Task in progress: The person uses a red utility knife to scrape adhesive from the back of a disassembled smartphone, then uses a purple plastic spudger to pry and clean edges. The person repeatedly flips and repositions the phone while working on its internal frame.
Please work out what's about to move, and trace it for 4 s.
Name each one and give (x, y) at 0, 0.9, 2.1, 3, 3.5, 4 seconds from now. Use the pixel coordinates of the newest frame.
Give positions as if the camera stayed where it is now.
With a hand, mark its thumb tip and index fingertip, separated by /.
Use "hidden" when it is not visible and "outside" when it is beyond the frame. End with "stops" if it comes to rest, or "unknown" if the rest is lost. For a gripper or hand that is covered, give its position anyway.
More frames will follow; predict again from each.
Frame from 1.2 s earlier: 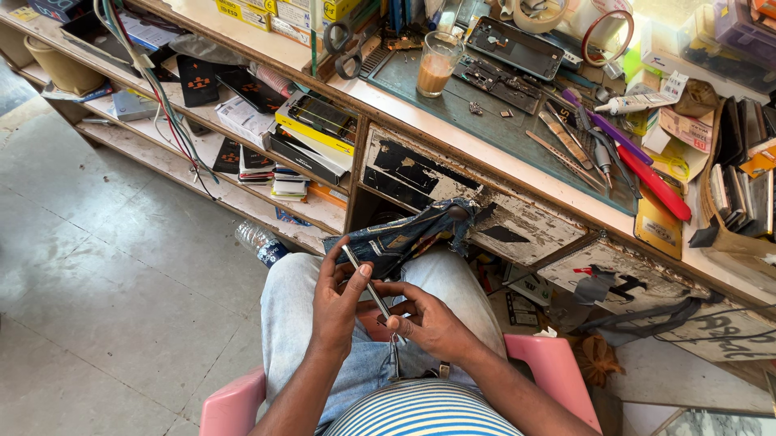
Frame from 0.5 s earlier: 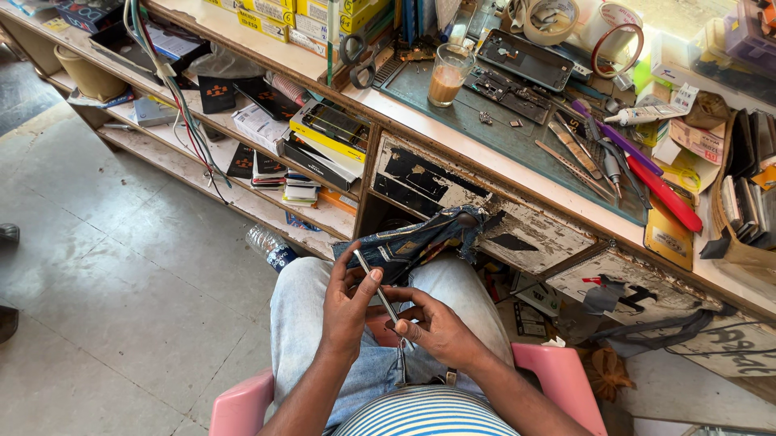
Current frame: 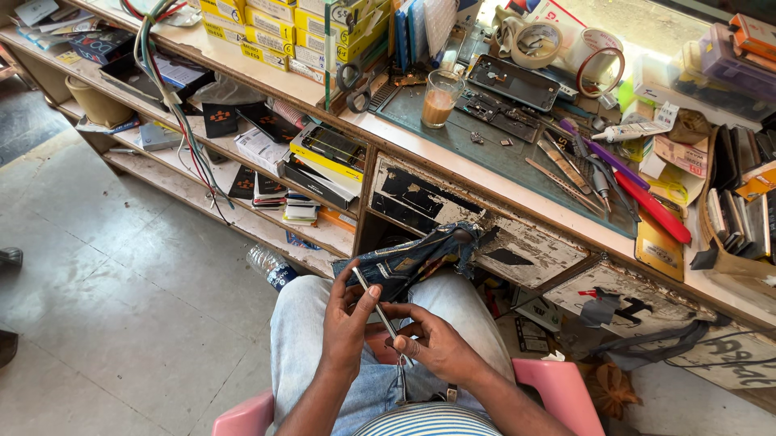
disassembled smartphone: (378, 311) (382, 313) (379, 315) (427, 260) (562, 169) (545, 133)
left hand: (376, 290)/(356, 263) (378, 293)/(358, 266) (377, 295)/(357, 267) (393, 252)/(377, 220) (440, 264)/(437, 246) (484, 254)/(478, 237)
right hand: (399, 341)/(388, 310) (403, 346)/(388, 313) (402, 347)/(386, 315) (451, 296)/(435, 263) (575, 175)/(558, 176) (560, 159)/(557, 135)

